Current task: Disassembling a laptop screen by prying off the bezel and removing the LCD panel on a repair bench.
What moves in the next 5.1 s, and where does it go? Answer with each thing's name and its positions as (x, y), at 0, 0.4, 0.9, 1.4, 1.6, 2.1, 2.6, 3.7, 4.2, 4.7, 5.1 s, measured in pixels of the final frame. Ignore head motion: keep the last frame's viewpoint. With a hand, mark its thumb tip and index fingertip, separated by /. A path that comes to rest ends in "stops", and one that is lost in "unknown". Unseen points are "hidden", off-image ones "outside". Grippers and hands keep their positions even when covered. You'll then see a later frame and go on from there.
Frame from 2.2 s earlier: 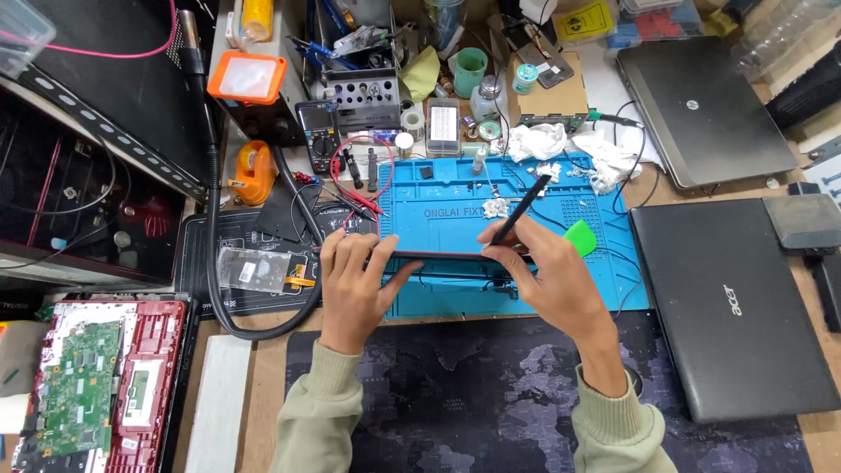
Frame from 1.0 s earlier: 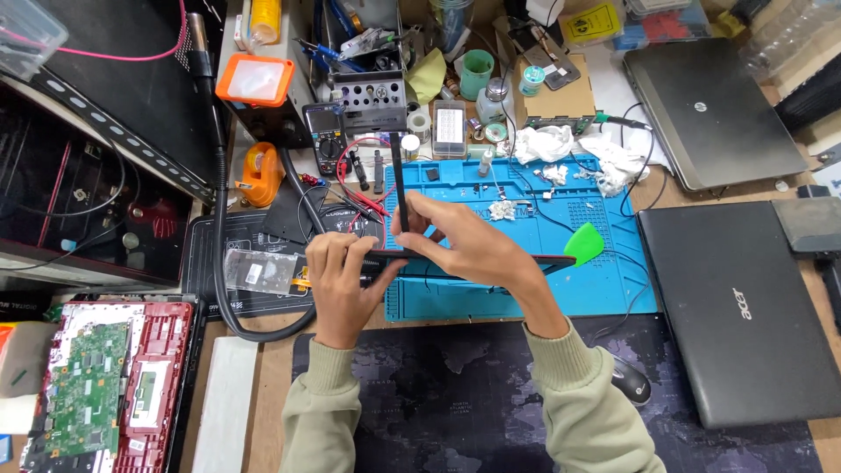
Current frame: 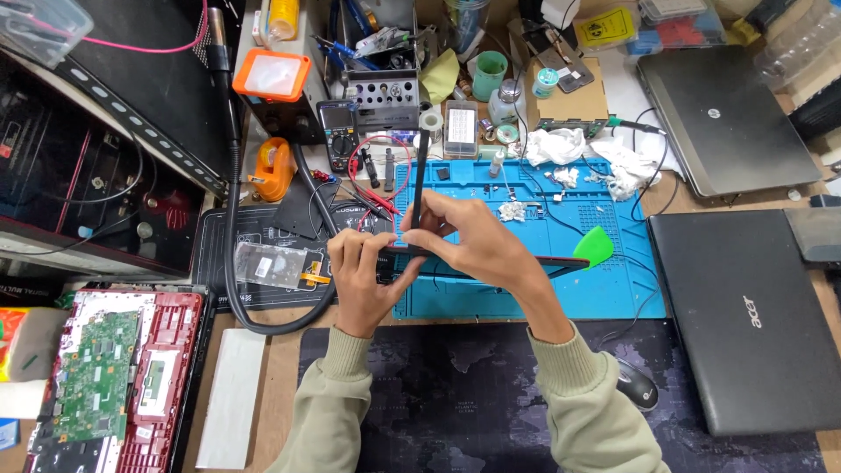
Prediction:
black pry tool: (419, 181) (396, 188) (352, 200) (354, 183) (337, 212) (351, 191) (337, 203) (339, 194) (347, 186) (343, 198) (338, 220)
left hand: (419, 256)/(393, 237) (400, 262)/(361, 248) (390, 254)/(357, 254) (392, 259)/(354, 256) (389, 248)/(360, 249) (396, 253)/(356, 247) (392, 250)/(360, 243) (391, 252)/(357, 245) (389, 248)/(359, 244) (389, 241)/(361, 242) (386, 241)/(365, 240)
right hand: (408, 235)/(400, 220) (386, 244)/(375, 230) (352, 246)/(335, 216) (342, 240)/(338, 230) (344, 244)/(333, 239) (338, 237)/(342, 236) (337, 240)/(331, 240) (338, 239)/(338, 243) (344, 231)/(341, 231) (350, 235)/(342, 216) (349, 235)/(330, 211)

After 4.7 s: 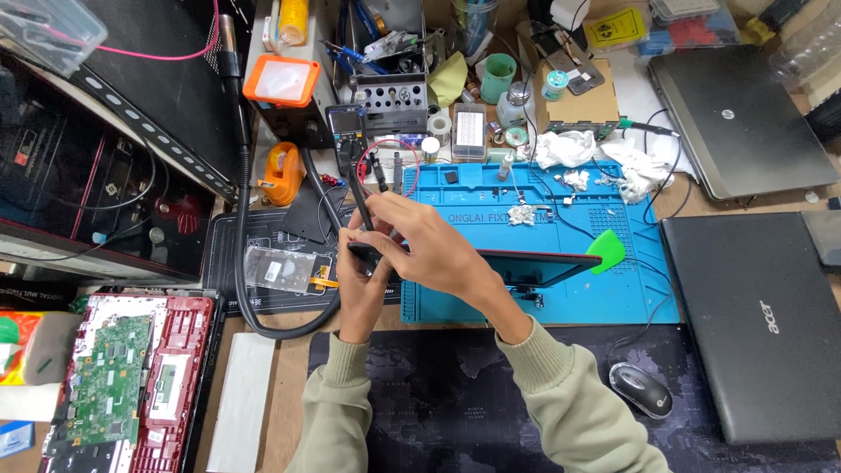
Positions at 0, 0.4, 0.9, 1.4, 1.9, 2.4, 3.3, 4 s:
red and black laptop screen assembly: (486, 264) (487, 263) (487, 261) (488, 262) (482, 262) (482, 264) (467, 264) (464, 265)
black pry tool: (359, 197) (354, 219) (352, 222) (370, 183) (369, 178) (371, 175) (546, 194) (644, 256)
left hand: (405, 240)/(377, 241) (401, 241)/(380, 239) (397, 244)/(377, 226) (404, 241)/(373, 238) (408, 244)/(373, 241) (404, 248)/(373, 245) (407, 257)/(371, 226) (525, 269)/(568, 259)
right hand: (366, 235)/(357, 215) (365, 234)/(345, 210) (365, 238)/(343, 212) (354, 230)/(353, 226) (356, 232)/(355, 230) (357, 233)/(357, 232) (508, 242)/(500, 239) (607, 258)/(603, 254)

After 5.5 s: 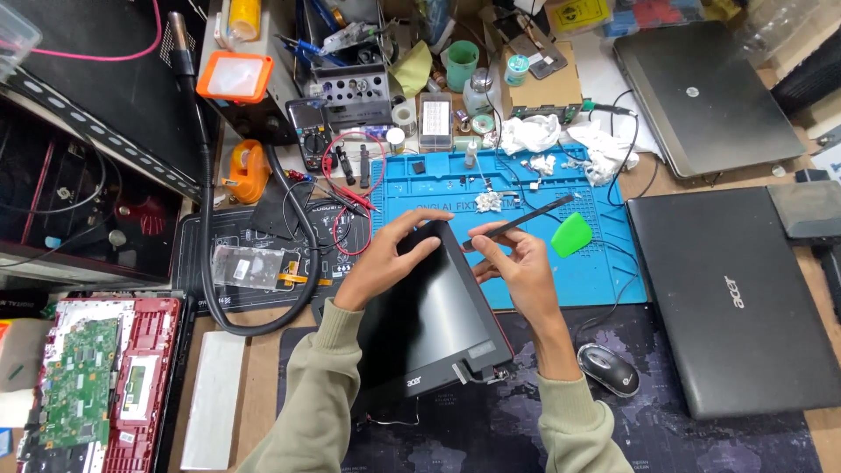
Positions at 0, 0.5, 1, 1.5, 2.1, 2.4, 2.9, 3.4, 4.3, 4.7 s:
red and black laptop screen assembly: (414, 315) (415, 321) (418, 321) (411, 312) (412, 311) (413, 313) (416, 316) (413, 309) (410, 298) (425, 293)
black pry tool: (523, 218) (523, 219) (516, 223) (513, 226) (516, 222) (513, 216) (511, 220) (518, 228) (535, 254) (562, 251)
left hand: (439, 239)/(457, 211) (448, 248)/(454, 219) (447, 249)/(451, 223) (429, 235)/(433, 210) (434, 234)/(436, 209) (434, 236)/(438, 212) (442, 241)/(445, 216) (436, 232)/(438, 208) (422, 218)/(422, 196) (392, 204)/(382, 186)
right hand: (475, 239)/(471, 234) (475, 240)/(469, 236) (472, 234)/(468, 233) (468, 243)/(468, 241) (469, 237)/(466, 235) (467, 234)/(463, 232) (469, 239)/(469, 238) (475, 250)/(475, 248) (502, 272)/(497, 272) (544, 247)/(530, 251)

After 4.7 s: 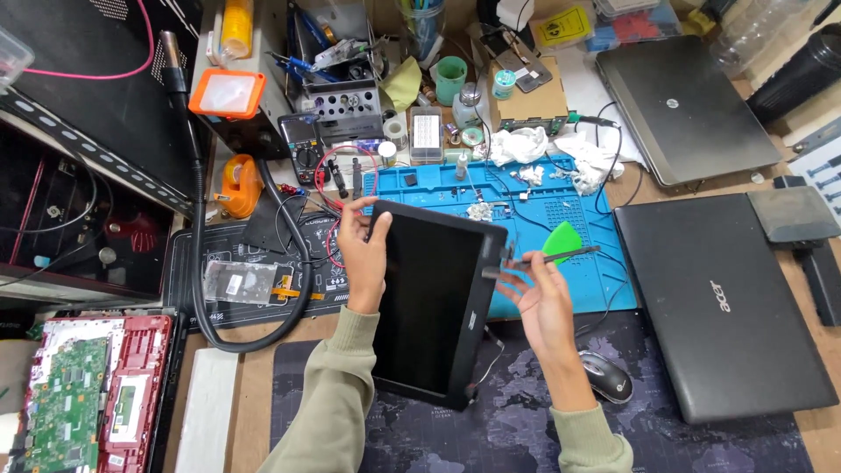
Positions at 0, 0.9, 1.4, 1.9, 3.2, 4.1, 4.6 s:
red and black laptop screen assembly: (420, 302) (375, 278) (403, 327) (398, 280) (379, 253) (380, 248) (384, 248)
black pry tool: (555, 258) (478, 282) (514, 249) (522, 270) (537, 243) (552, 286) (528, 329)
left hand: (386, 215)/(376, 197) (307, 229)/(278, 222) (322, 294)/(320, 275) (312, 308)/(309, 291) (442, 273)/(466, 271) (448, 272)/(463, 269) (450, 281)/(464, 270)
right hand: (537, 254)/(523, 258) (454, 319)/(480, 327) (480, 291)/(511, 288) (504, 302)/(502, 282) (544, 263)/(525, 284) (511, 274)/(502, 275) (499, 278)/(487, 274)

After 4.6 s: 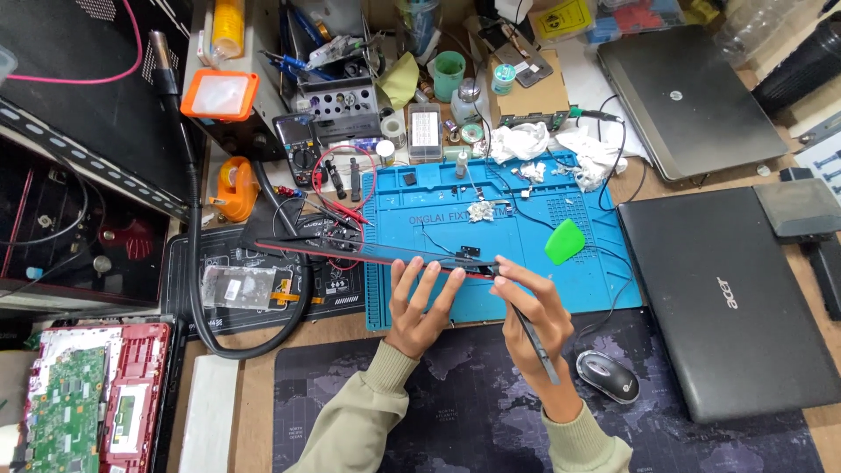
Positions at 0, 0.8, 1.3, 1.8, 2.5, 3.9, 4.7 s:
red and black laptop screen assembly: (381, 255) (372, 256) (378, 272) (377, 271) (381, 273) (381, 277) (383, 280)
black pry tool: (531, 335) (524, 318) (415, 286) (415, 284) (425, 364) (421, 303) (370, 350)
left hand: (450, 286)/(464, 274) (415, 283)/(424, 266) (409, 280)/(394, 271) (419, 280)/(396, 270) (419, 282)/(399, 271) (415, 287)/(400, 270) (377, 290)/(362, 276)
right hand: (500, 283)/(488, 280) (475, 286)/(468, 280) (433, 289)/(423, 286) (438, 290)/(428, 288) (432, 300)/(412, 313) (415, 299)/(405, 302) (387, 304)/(361, 310)

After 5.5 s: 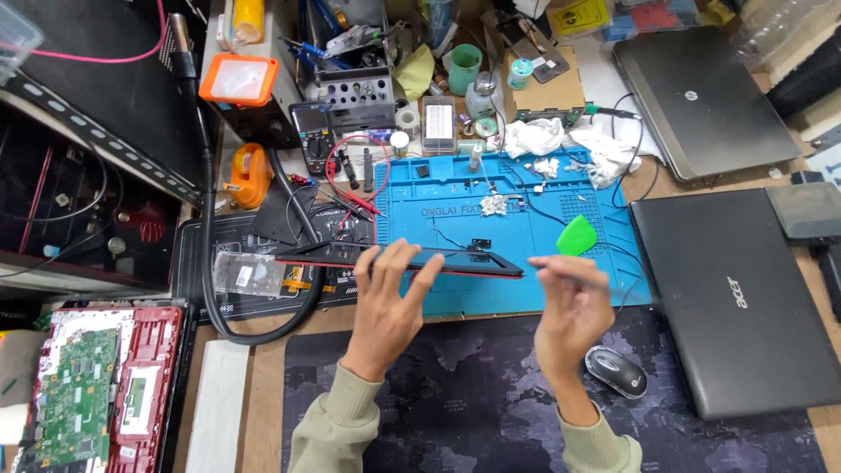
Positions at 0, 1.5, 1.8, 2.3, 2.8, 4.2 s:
red and black laptop screen assembly: (399, 260) (395, 281) stops
left hand: (410, 276)/(442, 258) (416, 311)/(434, 304) (418, 309)/(436, 303) stops
right hand: (546, 265)/(549, 265) (519, 265)/(522, 261) (523, 265)/(525, 261) (525, 266)/(527, 263) (521, 264)/(523, 262) (513, 258)/(516, 257)

